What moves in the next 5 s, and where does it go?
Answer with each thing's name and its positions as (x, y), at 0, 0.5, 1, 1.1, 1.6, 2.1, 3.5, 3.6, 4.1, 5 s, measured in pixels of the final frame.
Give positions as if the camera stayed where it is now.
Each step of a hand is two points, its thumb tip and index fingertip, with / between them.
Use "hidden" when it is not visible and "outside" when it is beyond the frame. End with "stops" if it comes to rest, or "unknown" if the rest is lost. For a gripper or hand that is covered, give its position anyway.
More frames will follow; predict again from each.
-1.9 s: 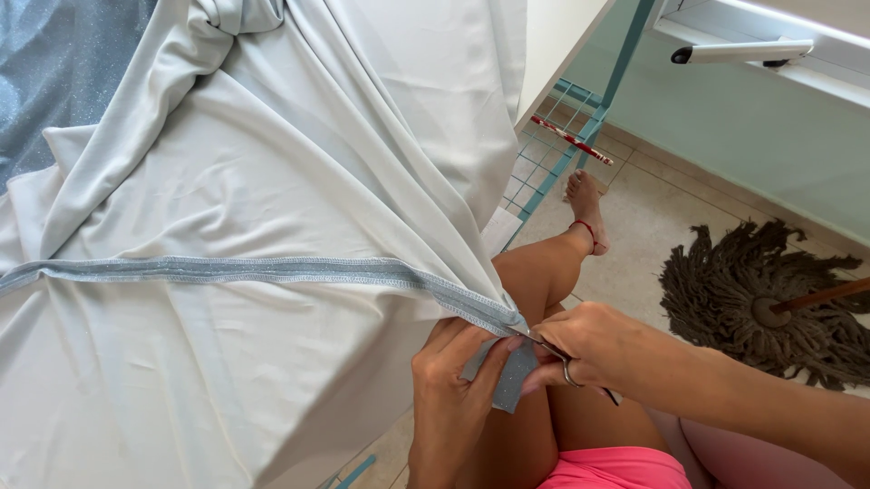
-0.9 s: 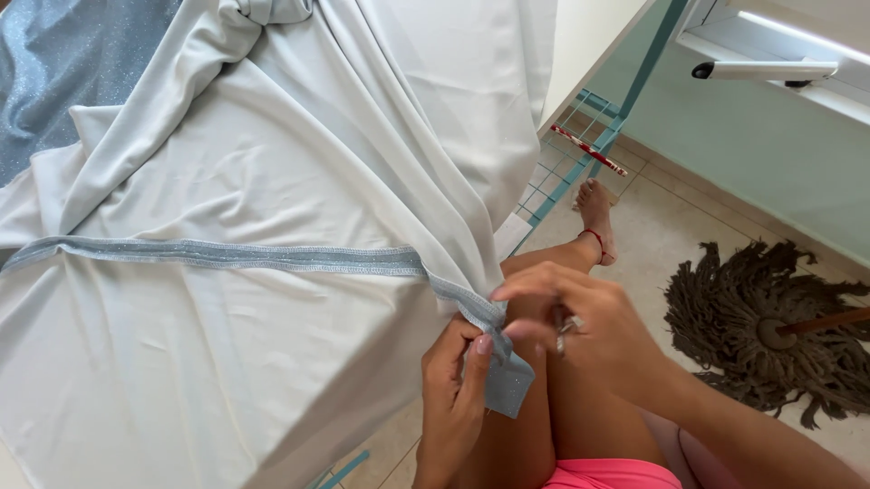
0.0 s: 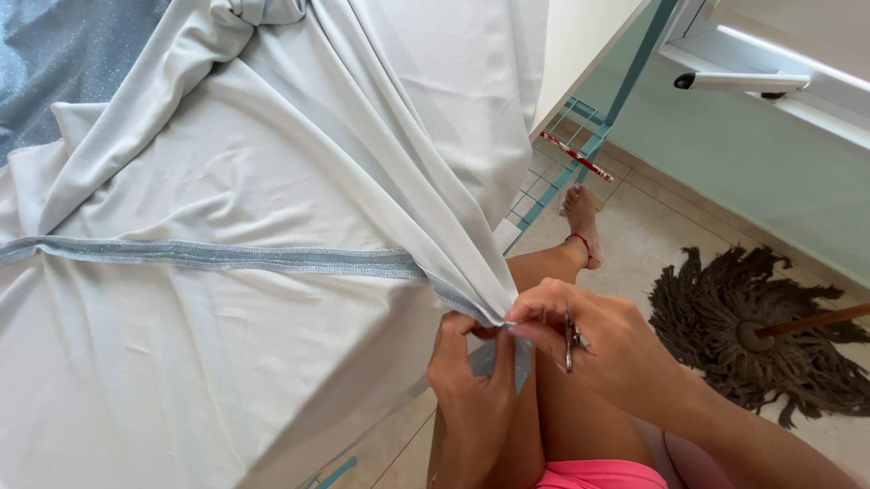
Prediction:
small metal scissors: (568, 338) (587, 344) (522, 368) (521, 366) (524, 363) (572, 346) (513, 357) stops
left hand: (506, 327)/(491, 328) (496, 346)/(493, 343) (488, 356)/(486, 345) (489, 359)/(486, 345) (491, 358)/(484, 352) (476, 353)/(477, 350) (474, 353)/(482, 339) (474, 354)/(481, 339) (478, 355)/(482, 341) (481, 353)/(484, 341)
right hand: (521, 330)/(515, 321) (525, 361)/(540, 338) (499, 403)/(508, 373) (496, 402)/(507, 372) (492, 398)/(493, 374) (507, 370)/(508, 338) (489, 373)/(506, 373) (487, 373)/(503, 373) (495, 361)/(522, 373) (491, 364)/(525, 378)

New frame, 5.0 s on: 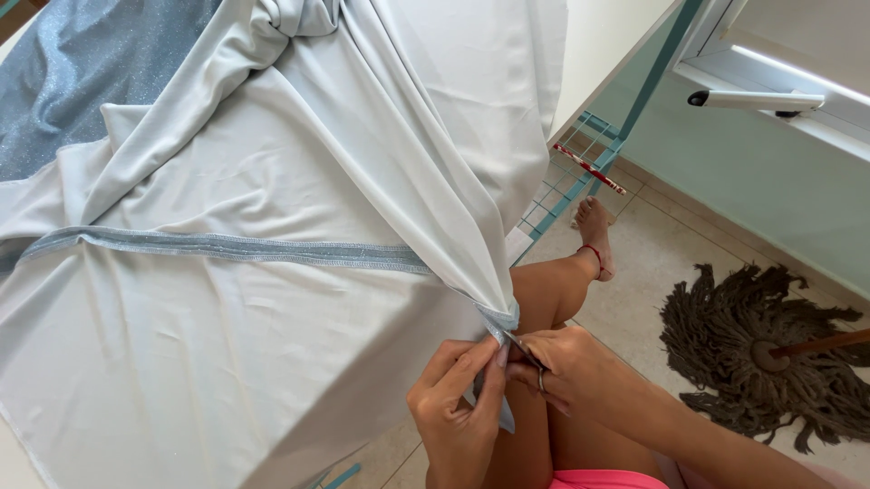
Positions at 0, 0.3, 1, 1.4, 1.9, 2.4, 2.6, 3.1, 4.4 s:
small metal scissors: (529, 356) (577, 342) (574, 326) (528, 352) (522, 353) (524, 351) (526, 351) (531, 354) (567, 315)
left hand: (497, 350)/(500, 338) (484, 348)/(491, 336) (499, 333)/(501, 325) (498, 347)/(499, 334) (493, 349)/(495, 332) (497, 351)/(498, 336) (497, 349)/(495, 334) (499, 349)/(497, 335) (499, 331)/(497, 329)
right hand: (504, 364)/(538, 379) (512, 341)/(509, 315) (529, 316)/(536, 315) (503, 356)/(513, 353) (505, 355)/(514, 361) (502, 358)/(521, 366) (503, 358)/(521, 369) (503, 365)/(524, 370) (518, 310)/(521, 317)

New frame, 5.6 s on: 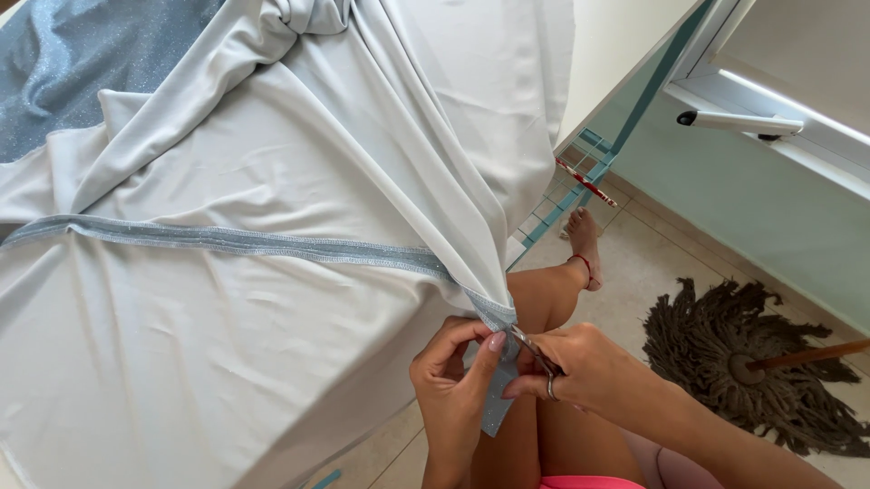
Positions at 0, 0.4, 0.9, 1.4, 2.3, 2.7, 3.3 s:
small metal scissors: (540, 356) (540, 356) (540, 358) (540, 353) (541, 352) (540, 351) (546, 309)
right hand: (508, 394)/(528, 379) (509, 397)/(539, 391) (506, 400)/(550, 391) (513, 395)/(552, 386) (515, 398)/(548, 388) (513, 397)/(546, 388) (497, 318)/(503, 315)

